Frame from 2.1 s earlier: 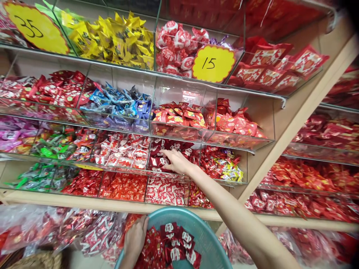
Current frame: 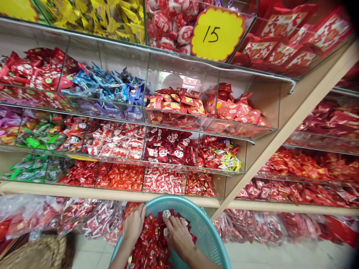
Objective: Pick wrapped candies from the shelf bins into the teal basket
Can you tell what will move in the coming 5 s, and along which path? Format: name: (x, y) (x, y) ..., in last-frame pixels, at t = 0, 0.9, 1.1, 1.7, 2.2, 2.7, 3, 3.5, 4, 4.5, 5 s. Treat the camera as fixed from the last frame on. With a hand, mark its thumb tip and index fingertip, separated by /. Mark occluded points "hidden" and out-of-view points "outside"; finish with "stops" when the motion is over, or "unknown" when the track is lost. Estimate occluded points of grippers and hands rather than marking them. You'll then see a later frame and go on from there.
dark red wrapped candy: hidden (159, 151) (160, 155) (184, 224) (179, 217) stops
dark red wrapped candy: hidden hidden hidden hidden hidden hidden (163, 153) (163, 153) (162, 154) (162, 151) (170, 160)
right hand: (167, 233)/(162, 218) (155, 150)/(153, 151) (166, 150)/(164, 152) (188, 220)/(190, 224) (185, 221)/(190, 218) (181, 192)/(180, 181) (164, 158)/(168, 146) (165, 154)/(167, 147) (157, 157)/(166, 160) (161, 154)/(165, 149) (169, 163)/(171, 157)

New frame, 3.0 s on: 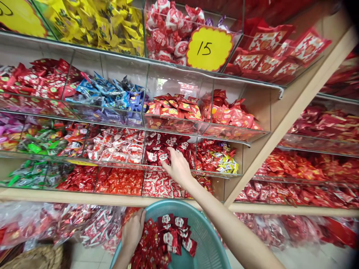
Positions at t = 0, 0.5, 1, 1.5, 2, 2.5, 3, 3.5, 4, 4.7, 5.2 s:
dark red wrapped candy: (163, 157) (163, 157) (162, 158) (161, 155) (169, 164) (171, 235) (166, 216) (160, 220) stops
dark red wrapped candy: hidden hidden hidden hidden (153, 159) (153, 159) (153, 159) (153, 159) (153, 159) (157, 157) (171, 201)
right hand: (164, 162)/(167, 150) (164, 158)/(166, 151) (156, 161)/(165, 163) (160, 158)/(164, 153) (168, 166)/(170, 161) (168, 233)/(170, 235) (162, 216)/(165, 215) (170, 211)/(168, 208) (156, 161)/(149, 155) (156, 158)/(154, 158) (179, 195)/(179, 199)

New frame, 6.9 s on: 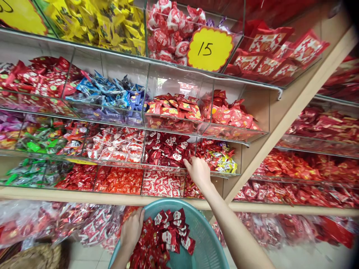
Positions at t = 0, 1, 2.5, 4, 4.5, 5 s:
teal plastic basket: (169, 244) (170, 256) (169, 247) (169, 253) (169, 249) (169, 248)
dark red wrapped candy: (177, 157) hidden (166, 232) stops
dark red wrapped candy: hidden hidden (179, 150) (171, 211) (170, 214) (170, 214)

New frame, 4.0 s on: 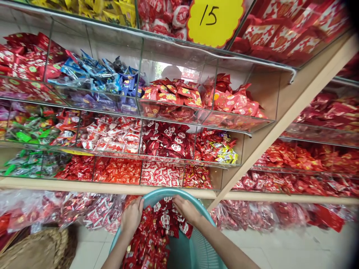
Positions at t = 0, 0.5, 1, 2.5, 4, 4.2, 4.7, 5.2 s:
dark red wrapped candy: hidden (176, 147) (175, 148) (165, 204) (170, 202) (170, 202) (170, 202) hidden
dark red wrapped candy: hidden hidden hidden hidden (175, 146) (175, 146) (179, 148) (176, 192)
right hand: (175, 204)/(172, 206) (174, 190)/(169, 185) (174, 149)/(176, 135) (165, 211)/(163, 201) (174, 149)/(173, 139) (174, 148)/(174, 139) (177, 150)/(177, 146) (177, 196)/(173, 187)

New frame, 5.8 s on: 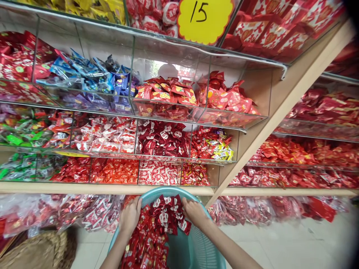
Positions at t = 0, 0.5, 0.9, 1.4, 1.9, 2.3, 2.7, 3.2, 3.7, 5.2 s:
dark red wrapped candy: hidden hidden hidden hidden hidden hidden (170, 154) (174, 163) (181, 173) (179, 182)
right hand: (187, 208)/(183, 202) (182, 209)/(179, 204) (179, 213)/(176, 198) (173, 196)/(172, 186) (164, 160)/(166, 142) (168, 161)/(165, 148) (168, 160)/(163, 152) (177, 165)/(171, 155) (183, 170)/(176, 164) (179, 188)/(172, 184)

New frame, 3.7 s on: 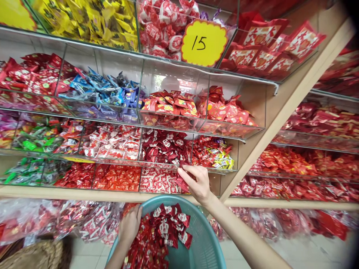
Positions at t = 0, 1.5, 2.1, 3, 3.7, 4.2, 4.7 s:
teal plastic basket: (167, 242) (167, 244) (167, 247) (167, 252) (167, 247) (166, 239) (167, 244)
dark red wrapped candy: (183, 180) (181, 189) (184, 188) (169, 228) (165, 226) stops
right hand: (185, 177)/(179, 171) (181, 195)/(175, 191) (184, 192)/(187, 182) (169, 221)/(175, 223) (167, 220)/(173, 223) (174, 173)/(174, 169) (165, 147)/(167, 136)

